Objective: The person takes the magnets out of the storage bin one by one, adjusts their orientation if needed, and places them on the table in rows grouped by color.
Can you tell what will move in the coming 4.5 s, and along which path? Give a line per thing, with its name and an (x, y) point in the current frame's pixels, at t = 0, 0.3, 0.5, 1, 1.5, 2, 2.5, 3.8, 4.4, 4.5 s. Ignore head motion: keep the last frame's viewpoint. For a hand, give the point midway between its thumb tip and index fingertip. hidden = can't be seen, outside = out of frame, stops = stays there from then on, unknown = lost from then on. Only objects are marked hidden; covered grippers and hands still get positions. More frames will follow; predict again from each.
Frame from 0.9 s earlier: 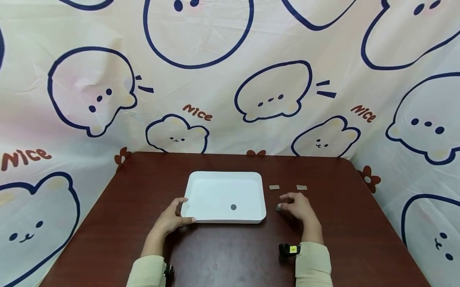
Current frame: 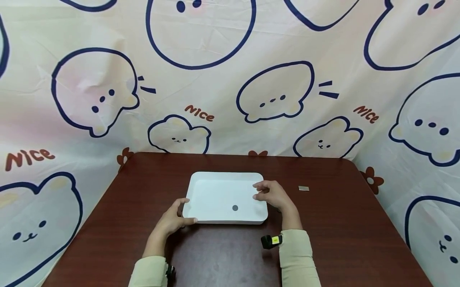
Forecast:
round dark gray magnet: (235, 208) (235, 208) (235, 208) (235, 208) (235, 208) (235, 208) (234, 208) (251, 201) (271, 201) (274, 200)
right hand: (249, 192) (237, 194) (233, 197) (229, 203) (230, 208) (231, 209) (230, 208) (246, 202) (267, 201) (270, 201)

